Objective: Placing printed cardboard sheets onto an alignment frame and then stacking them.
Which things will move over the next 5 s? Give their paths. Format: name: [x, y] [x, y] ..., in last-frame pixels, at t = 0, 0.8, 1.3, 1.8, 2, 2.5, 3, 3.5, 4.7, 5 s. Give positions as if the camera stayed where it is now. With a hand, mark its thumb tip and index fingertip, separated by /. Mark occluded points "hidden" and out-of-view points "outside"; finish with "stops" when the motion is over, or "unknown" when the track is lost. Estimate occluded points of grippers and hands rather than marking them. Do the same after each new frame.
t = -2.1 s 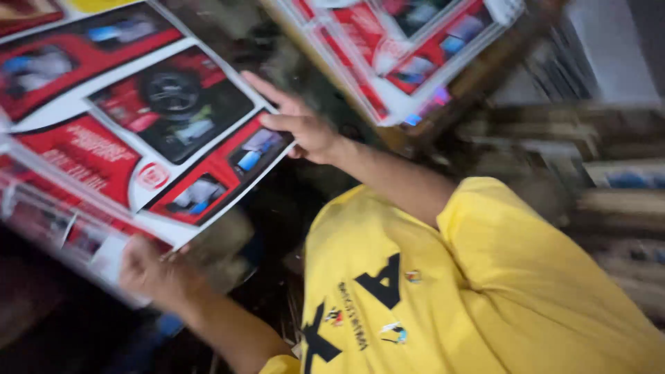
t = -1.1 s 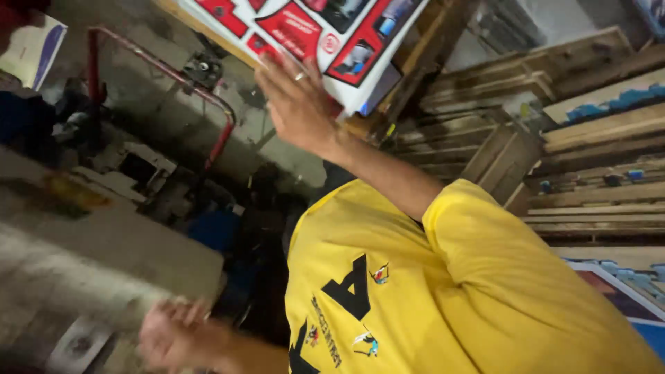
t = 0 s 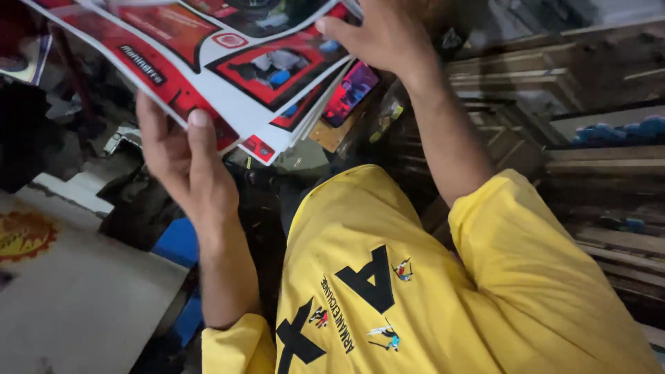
red car-print sheet: [223, 42] [119, 104] [43, 282] hidden hidden hidden hidden hidden hidden hidden
red car-print sheet: hidden [252, 107] [252, 107] [252, 107] outside [243, 13] [56, 198] [93, 172] hidden hidden
left hand: [199, 110]/[161, 74] [128, 174]/[137, 175] [106, 322]/[114, 316] [271, 171]/[270, 163] [265, 118]/[282, 127] [133, 140]/[116, 116] [144, 250]/[151, 248] [141, 227]/[148, 235] [283, 62]/[289, 54] [247, 49]/[204, 13]

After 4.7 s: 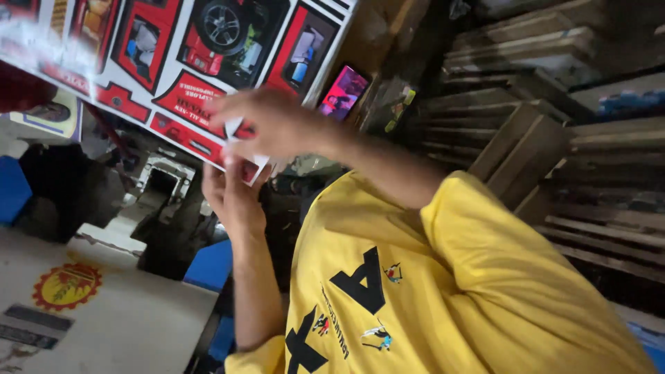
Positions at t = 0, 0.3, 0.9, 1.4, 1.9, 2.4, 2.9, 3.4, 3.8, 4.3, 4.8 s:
red car-print sheet: [192, 57] [160, 113] [91, 235] [16, 281] hidden hidden hidden hidden hidden hidden hidden
red car-print sheet: hidden hidden [189, 122] [189, 122] [189, 122] [171, 62] outside outside outside stops
red car-print sheet: hidden hidden hidden hidden hidden hidden [241, 80] [241, 80] [241, 80] [241, 80] [119, 93]
left hand: [220, 161]/[228, 146] [162, 190]/[122, 165] [152, 255]/[167, 258] [118, 304]/[116, 305] [238, 242]/[234, 231] [209, 183]/[221, 170] [84, 278]/[41, 257] [132, 244]/[142, 245] [135, 275]/[139, 281] [176, 282]/[174, 272] [180, 202]/[196, 185]
right hand: [230, 147]/[223, 126] [278, 83]/[280, 53] [161, 217]/[141, 197] [151, 231]/[128, 230] [242, 155]/[215, 117] [207, 157]/[208, 148] [230, 121]/[222, 96] [146, 211]/[126, 189] [148, 241]/[117, 233] [207, 174]/[183, 141] [185, 178]/[187, 169]

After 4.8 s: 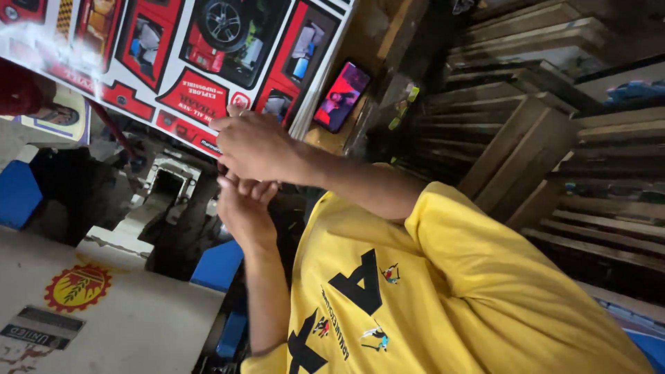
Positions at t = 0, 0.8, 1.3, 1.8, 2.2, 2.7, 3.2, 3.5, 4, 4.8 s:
red car-print sheet: [192, 52] [116, 198] [106, 165] hidden hidden hidden hidden hidden hidden hidden
red car-print sheet: hidden [263, 109] [263, 109] [263, 109] [263, 109] [205, 30] [221, 83] [235, 99] [200, 125] [194, 114]
left hand: [234, 176]/[246, 161] [161, 258]/[175, 248] [142, 204]/[153, 209] [138, 330]/[148, 313] [256, 203]/[253, 194] [222, 170]/[231, 167] [269, 184]/[271, 178] [266, 190]/[270, 181] [226, 133]/[224, 124] [215, 185]/[209, 181]
right hand: [235, 154]/[236, 146] [237, 168]/[216, 135] [168, 154]/[153, 143] [243, 135]/[220, 115] [254, 150]/[235, 119] [236, 161]/[223, 126] [244, 120]/[242, 111] [265, 107]/[272, 100] [278, 149]/[271, 147] [268, 80]/[252, 39]

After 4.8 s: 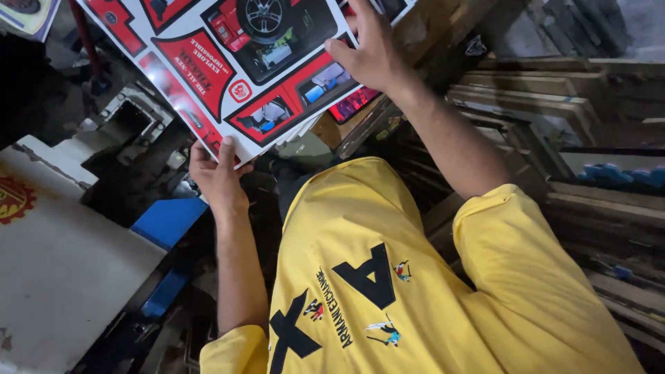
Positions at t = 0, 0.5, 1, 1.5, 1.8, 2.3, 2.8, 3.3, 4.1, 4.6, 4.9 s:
red car-print sheet: [249, 52] [233, 39] [131, 109] [123, 91] [17, 214] hidden hidden hidden hidden hidden hidden
red car-print sheet: hidden [387, 14] [387, 14] [387, 14] [387, 14] [387, 14] outside [123, 92] outside stops
left hand: [227, 139]/[220, 133] [163, 114]/[163, 95] [149, 198]/[169, 195] [165, 165]/[169, 171] [75, 279]/[72, 273] [309, 153]/[307, 143] [247, 97]/[252, 95] [146, 223]/[153, 227] [154, 209]/[159, 216] [232, 182]/[228, 172] [295, 137]/[292, 128]
right hand: [327, 44]/outside [331, 48]/outside [254, 111]/[240, 75] [208, 120]/[183, 104] [233, 115]/[213, 92] [298, 93]/[296, 44] [330, 136]/[315, 117] [293, 109]/[277, 73] [209, 151]/[188, 144] [311, 75]/[308, 33] [290, 86]/[286, 63]

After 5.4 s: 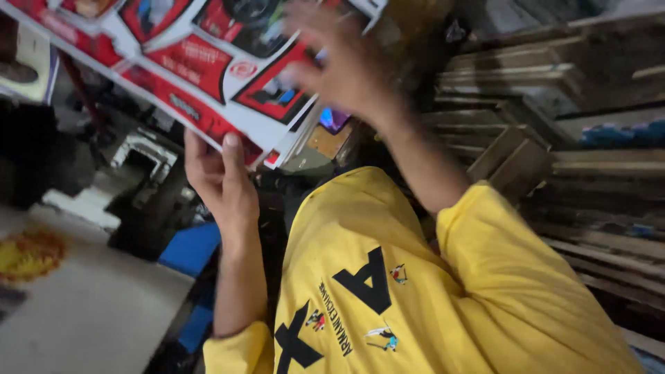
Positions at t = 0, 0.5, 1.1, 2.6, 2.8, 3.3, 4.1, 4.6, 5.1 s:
red car-print sheet: [208, 52] [157, 141] [144, 165] hidden hidden hidden hidden hidden hidden
red car-print sheet: hidden [348, 44] [348, 44] [209, 91] [154, 128] [149, 178] hidden hidden hidden
red car-print sheet: hidden hidden hidden hidden [353, 69] [353, 69] [353, 69] [239, 40] [231, 62]
left hand: [230, 137]/[211, 113] [163, 250]/[179, 244] [170, 219]/[179, 229] [206, 170]/[176, 145] [167, 230]/[134, 206] [161, 229]/[168, 231] [204, 250]/[197, 241] [264, 180]/[265, 172] [265, 170]/[263, 158]
right hand: [287, 78]/[283, 36] [244, 151]/[224, 100] [202, 186]/[168, 168] [309, 71]/[313, 41] [283, 100]/[276, 75] [199, 187]/[180, 161] [254, 138]/[242, 99] [255, 146]/[253, 139] [256, 151]/[254, 139]

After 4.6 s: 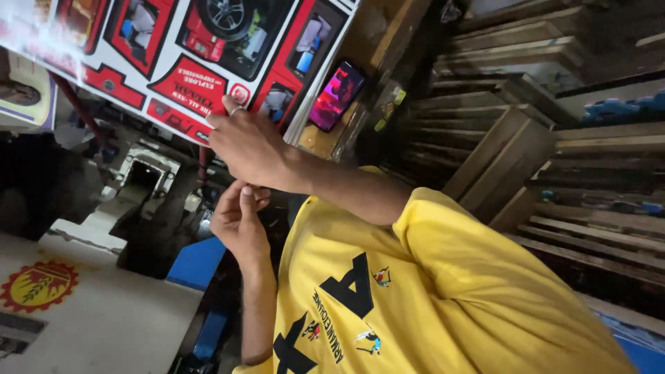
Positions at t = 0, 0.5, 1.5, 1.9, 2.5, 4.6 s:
red car-print sheet: [192, 42] [188, 67] [196, 86] [196, 74] [196, 72] [166, 141]
left hand: [246, 187]/[247, 178] [247, 176]/[245, 163] [237, 184]/[244, 172] [234, 188]/[234, 175] [226, 189]/[226, 180] [149, 218]/[125, 195]
right hand: [234, 152]/[231, 144] [236, 156]/[232, 144] [248, 177]/[251, 172] [257, 179]/[256, 177] [249, 173]/[253, 171] [282, 67]/[302, 52]

